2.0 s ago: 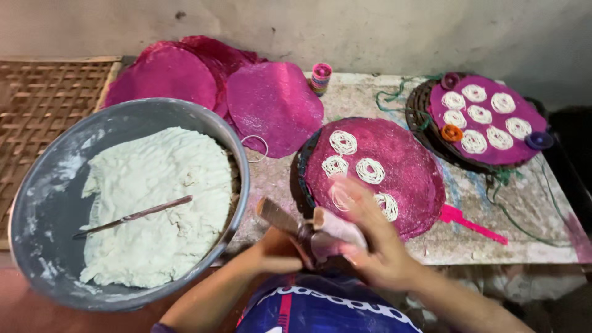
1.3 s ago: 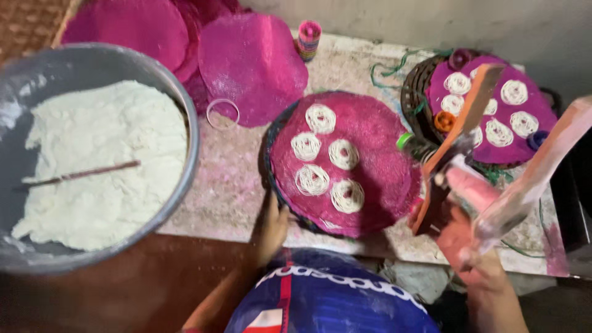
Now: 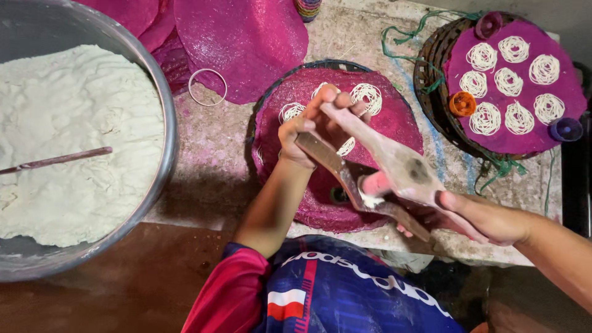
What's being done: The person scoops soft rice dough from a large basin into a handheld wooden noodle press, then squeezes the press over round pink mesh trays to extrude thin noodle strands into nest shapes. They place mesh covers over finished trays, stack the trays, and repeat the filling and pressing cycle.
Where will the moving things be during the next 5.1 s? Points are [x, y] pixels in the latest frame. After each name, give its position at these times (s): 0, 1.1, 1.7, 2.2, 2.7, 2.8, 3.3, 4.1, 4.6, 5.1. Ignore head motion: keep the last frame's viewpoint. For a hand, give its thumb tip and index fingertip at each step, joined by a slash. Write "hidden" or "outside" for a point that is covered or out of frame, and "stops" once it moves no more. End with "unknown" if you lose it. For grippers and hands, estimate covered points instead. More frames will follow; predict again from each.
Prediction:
wooden noodle press: [381, 180] [363, 172] [418, 165] [443, 196] [450, 196] [436, 190] [366, 192] [359, 187] [361, 176] [374, 202]
white noodle nest: hidden [321, 195] [325, 197] [311, 195] [172, 167] [95, 149] hidden hidden hidden hidden
left hand: [307, 128]/[326, 105] [295, 94]/[319, 93] [327, 211]/[337, 174] [316, 206]/[317, 173] [161, 173]/[171, 150] [106, 166]/[101, 138] [288, 127]/[315, 114] [279, 123]/[296, 125] [308, 136]/[330, 157] [298, 136]/[337, 125]
right hand: [445, 195]/[407, 212] [406, 189]/[394, 215] [453, 215]/[404, 183] [467, 258]/[411, 206] [481, 258]/[414, 200] [475, 248]/[407, 195] [408, 201]/[381, 225] [393, 202]/[389, 231] [398, 198]/[387, 208] [424, 213]/[395, 235]

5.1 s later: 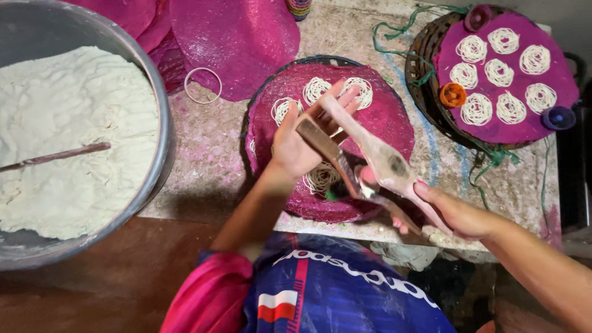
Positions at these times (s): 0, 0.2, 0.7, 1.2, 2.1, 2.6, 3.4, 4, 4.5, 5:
wooden noodle press: [375, 173] [401, 160] [402, 135] [399, 131] [404, 138] [408, 109] [407, 97] [460, 136] [447, 197] [466, 206]
left hand: [297, 109]/[335, 98] [316, 81]/[346, 87] [324, 70]/[341, 84] [326, 63]/[347, 75] [327, 61]/[360, 69] [332, 47]/[350, 67] [361, 62]/[381, 85] [287, 129]/[288, 119] [277, 190]/[274, 184] [316, 192]/[310, 191]
right hand: [424, 182]/[397, 207] [436, 169]/[414, 196] [430, 152]/[433, 182] [431, 148]/[435, 177] [437, 146]/[418, 177] [433, 121]/[432, 144] [436, 109]/[432, 131] [470, 174]/[457, 169] [450, 217]/[476, 211] [432, 191]/[442, 179]

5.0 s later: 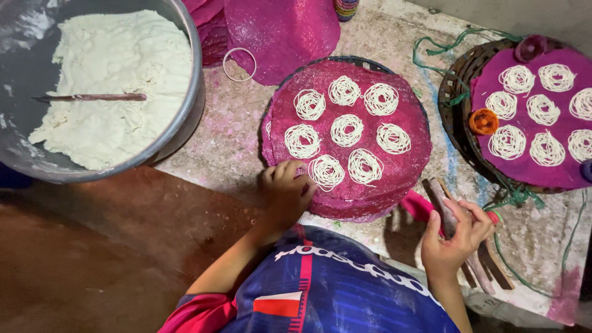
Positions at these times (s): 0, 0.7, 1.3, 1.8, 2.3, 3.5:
wooden noodle press: [465, 236] [483, 232] stops
left hand: [316, 187]/[310, 184] [290, 148]/[297, 134] [262, 134]/[268, 121] [250, 114]/[248, 95] [208, 62]/[207, 40] [398, 160]/[412, 152]
right hand: [434, 213]/[446, 203] [417, 205]/[426, 195] [420, 176]/[426, 164] [434, 173]/[442, 165] [430, 152]/[441, 145] [543, 166]/[550, 155]

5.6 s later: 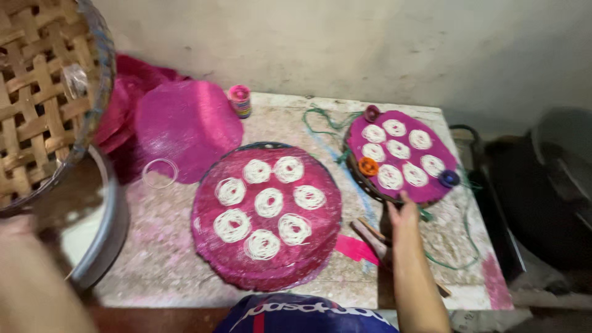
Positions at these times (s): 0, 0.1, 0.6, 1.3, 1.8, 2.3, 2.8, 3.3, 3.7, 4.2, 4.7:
stack of woven bamboo trays: [37, 102] outside outside [22, 119] [45, 111] stops
round woven bamboo tray: [32, 88] outside outside [192, 57] [409, 154] [398, 160] stops
left hand: outside outside outside [97, 58]/[96, 47] [360, 133]/[362, 116] [361, 137]/[351, 131] [223, 167]/[218, 152] [197, 208]/[193, 199] [205, 198]/[193, 193] [210, 191]/[203, 188] [211, 189]/[205, 182]
right hand: [404, 180]/[400, 175] [405, 182]/[397, 177] [384, 203]/[393, 192] [401, 209]/[403, 193] [457, 189]/[474, 173] [444, 181]/[459, 170] [355, 194]/[356, 183] [335, 213]/[342, 196] [335, 217]/[344, 199] [330, 225]/[344, 205] [338, 244]/[331, 238]

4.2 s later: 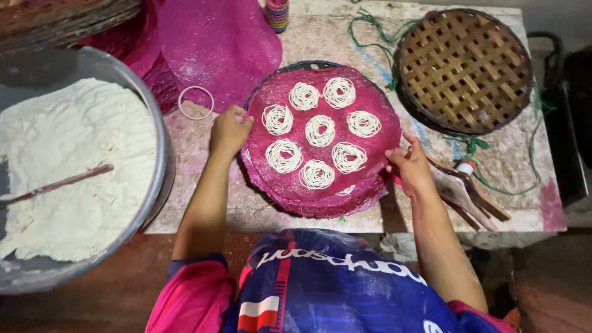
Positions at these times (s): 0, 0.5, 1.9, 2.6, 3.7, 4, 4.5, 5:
dark pink mesh sheet with noodle nests: [320, 134] [321, 135] [358, 113] [477, 63] [468, 65] stops
bright pink round mesh sheet: hidden hidden [317, 183] [381, 87] [277, 158] [302, 147] [282, 149] [282, 158]
left hand: [253, 116]/[244, 112] [255, 113]/[247, 105] [305, 44]/[307, 20] [441, 22]/[433, 7] [227, 170]/[222, 165] [262, 167]/[250, 158] [260, 181]/[246, 179] [251, 181]/[227, 162]
right hand: [386, 150]/[400, 128] [391, 170]/[384, 165] [437, 119]/[455, 94] [538, 63]/[574, 45] [343, 137]/[330, 131] [363, 83]/[353, 75] [259, 3]/outside outside

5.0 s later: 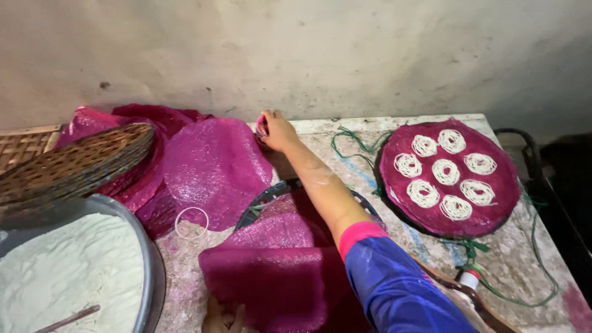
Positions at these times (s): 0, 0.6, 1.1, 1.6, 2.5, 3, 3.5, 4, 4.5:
bright pink round mesh sheet: [278, 273] [275, 276] [276, 275] [265, 272] [257, 269] [264, 276] [318, 250] [322, 268] [334, 251]
small blue plastic cup: hidden hidden [312, 125] [392, 144] stops
small pink plastic cup: [264, 123] [260, 129] [318, 122] [398, 140] [488, 199] [512, 164] stops
left hand: [244, 303]/[219, 282] [241, 315]/[217, 291] [236, 310]/[215, 282] [236, 309]/[216, 286] [230, 298]/[202, 282] [230, 307]/[208, 293] [286, 252]/[269, 219] [263, 302]/[238, 284] [257, 300]/[238, 291]
right hand: [257, 137]/[258, 107] [259, 145]/[257, 112] [307, 132]/[311, 111] [387, 152]/[398, 132] [473, 216]/[486, 191] [490, 170]/[524, 148] [396, 237]/[379, 235] [380, 264]/[398, 227] [387, 251]/[397, 245]

